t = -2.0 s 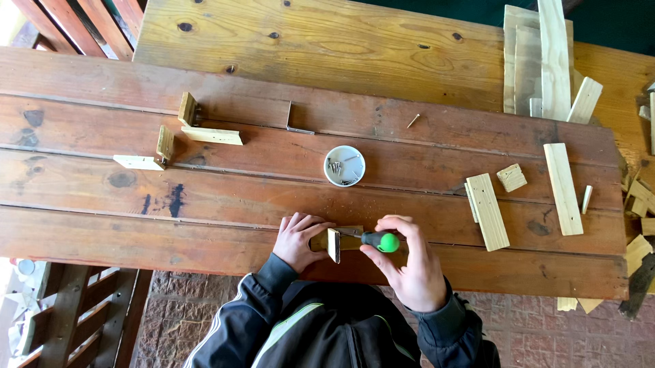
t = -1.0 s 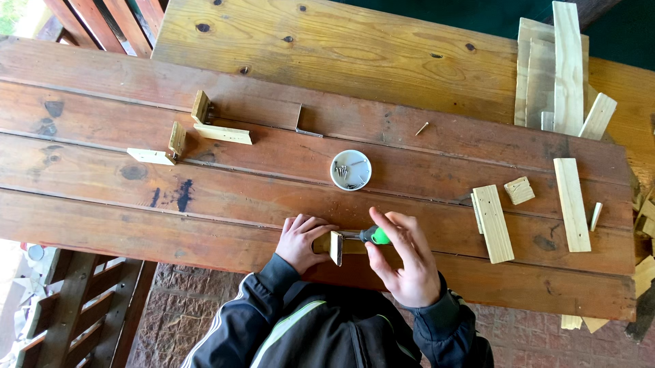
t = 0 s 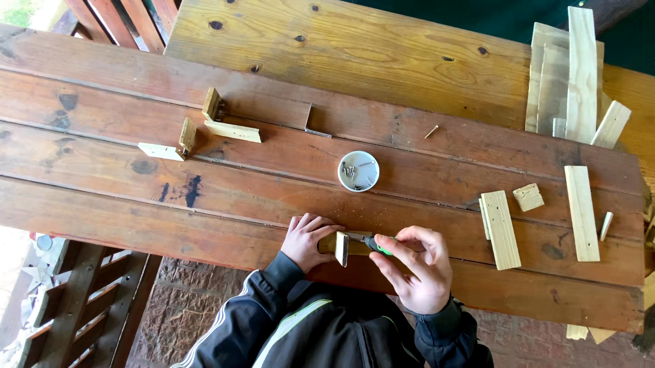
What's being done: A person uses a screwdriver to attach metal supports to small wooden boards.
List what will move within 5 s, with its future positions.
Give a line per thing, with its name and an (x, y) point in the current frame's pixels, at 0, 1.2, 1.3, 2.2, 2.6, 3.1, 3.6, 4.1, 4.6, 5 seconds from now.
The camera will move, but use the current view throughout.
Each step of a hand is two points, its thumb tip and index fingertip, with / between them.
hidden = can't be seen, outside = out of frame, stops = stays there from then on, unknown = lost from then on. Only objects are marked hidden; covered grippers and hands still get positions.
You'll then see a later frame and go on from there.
right hand: (377, 252)/(384, 237) (372, 249)/(392, 237) (376, 245)/(392, 234) (391, 255)/(379, 243) (395, 257)/(371, 244) (395, 249)/(389, 224) (395, 256)/(382, 229) (382, 259)/(372, 229) (380, 254)/(384, 227) (378, 262)/(375, 242)

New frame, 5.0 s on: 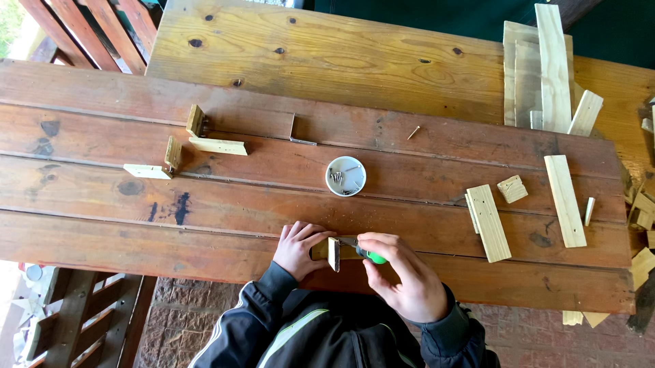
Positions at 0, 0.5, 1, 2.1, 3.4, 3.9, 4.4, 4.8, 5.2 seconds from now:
green and black screwdriver: (366, 251) (367, 243) (372, 244) (420, 248) (432, 243) stops
small wooden board with holes: (348, 248) (346, 250) (345, 249) (351, 248) (349, 250) (350, 248) (350, 246) (407, 235) (497, 213)
small wooden board with bracket: (334, 254) (333, 254) (331, 253) (332, 255) (334, 254) (334, 252) (320, 248) (311, 244) (326, 244)
metal L-shaped bracket: (342, 241) (341, 240) (340, 240) (343, 242) (344, 242) (345, 240) (338, 234) (332, 226) (351, 239)
left hand: (333, 262)/(335, 233) (333, 262)/(335, 233) (331, 263)/(335, 233) (332, 261)/(335, 233) (330, 262)/(332, 235) (332, 260)/(333, 233) (339, 260)/(332, 228) (333, 248)/(324, 222) (348, 265)/(341, 234)
right hand: (366, 265)/(361, 245) (365, 256)/(370, 227) (369, 251)/(371, 236) (432, 266)/(437, 252) (359, 202)/(358, 201) (366, 228)/(363, 217) (356, 259)/(358, 228) (413, 257)/(428, 242) (493, 234)/(510, 232)

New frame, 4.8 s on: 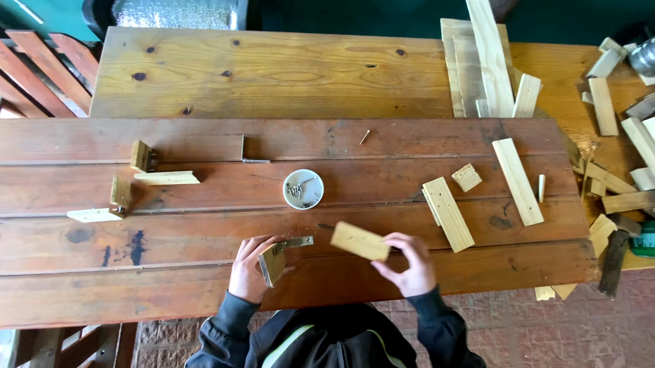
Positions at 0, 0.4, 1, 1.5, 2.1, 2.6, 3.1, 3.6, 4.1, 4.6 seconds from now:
green and black screwdriver: (394, 248) (394, 248) (394, 248) (394, 248) (394, 248) (394, 248) (394, 248) (384, 244) (402, 231) (350, 235)
small wooden board with holes: (360, 241) (448, 206) (437, 206) stops
small wooden board with bracket: (271, 265) (287, 262) (309, 266) (306, 251) (318, 245) (318, 258) stops
metal L-shaped bracket: (291, 243) (313, 253) (332, 292) (311, 286) (304, 261) (303, 270) (303, 265) stops
left hand: (295, 265)/(282, 240) (311, 280)/(302, 250) (316, 304)/(332, 293) (288, 270)/(307, 285) (306, 273)/(296, 236) (303, 278)/(301, 247) (301, 275)/(301, 240) (304, 274)/(304, 248) (306, 271)/(303, 250) (306, 268)/(301, 263)
right hand: (374, 262)/(385, 244) (450, 225)/(466, 221) (324, 255)/(314, 242) (307, 254)/(311, 257) (324, 250)/(331, 238) (317, 265)/(332, 251) (323, 263)/(331, 237) (388, 251)/(393, 233) (411, 232)/(427, 217) (357, 232)/(371, 212)

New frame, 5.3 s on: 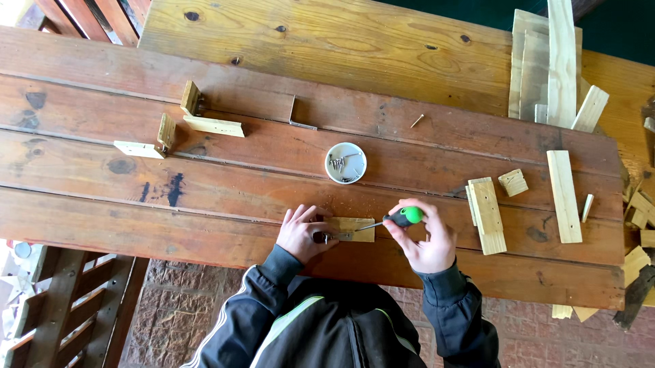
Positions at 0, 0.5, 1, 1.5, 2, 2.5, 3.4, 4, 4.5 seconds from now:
green and black screwdriver: (399, 218) (399, 218) (386, 228) (383, 225) (377, 226) (375, 234) (382, 228) (382, 227) (382, 234)
right hand: (391, 220)/(407, 200) (390, 222)/(405, 201) (376, 230)/(389, 209) (371, 228)/(384, 207) (369, 235)/(369, 206) (362, 251)/(363, 225) (382, 235)/(390, 210) (390, 233)/(389, 205) (382, 236)/(381, 219)

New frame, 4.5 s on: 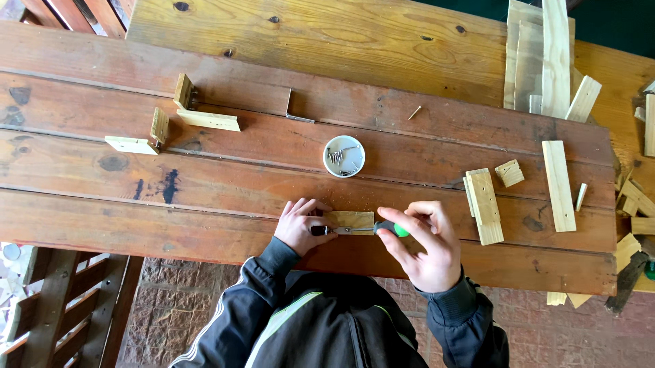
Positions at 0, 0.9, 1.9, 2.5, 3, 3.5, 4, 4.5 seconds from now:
green and black screwdriver: (387, 227) (379, 233) (392, 223) (393, 222) (382, 228) (439, 221) (413, 232) (417, 232)
right hand: (385, 229)/(384, 211) (386, 247)/(375, 220) (396, 229)/(383, 209) (384, 223)/(390, 204) (375, 235)/(369, 209) (440, 229)/(455, 229) (402, 236)/(410, 226) (347, 229)/(345, 226)

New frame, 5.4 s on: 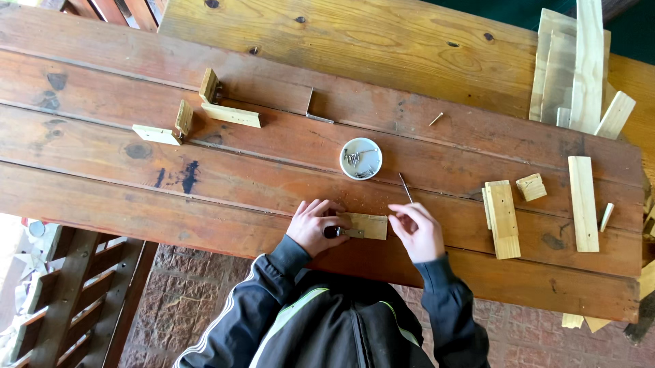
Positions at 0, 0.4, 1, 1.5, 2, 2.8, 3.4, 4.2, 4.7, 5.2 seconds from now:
green and black screwdriver: (407, 191) (429, 244) (459, 243) (392, 226) (388, 228) (361, 230) (345, 229) (368, 228) stops
small wooden board with bracket: (362, 226) (363, 226) (362, 224) (360, 224) (361, 223) (356, 218) (343, 220) (355, 219) stops
right hand: (389, 219)/(390, 208) (420, 261)/(438, 238) (473, 247)/(482, 238) (384, 225)/(410, 211) (376, 226)/(405, 214) (344, 223)/(369, 221) (334, 234)/(341, 216) (357, 235)/(368, 200) (359, 237)/(368, 213) (377, 234)/(368, 214)

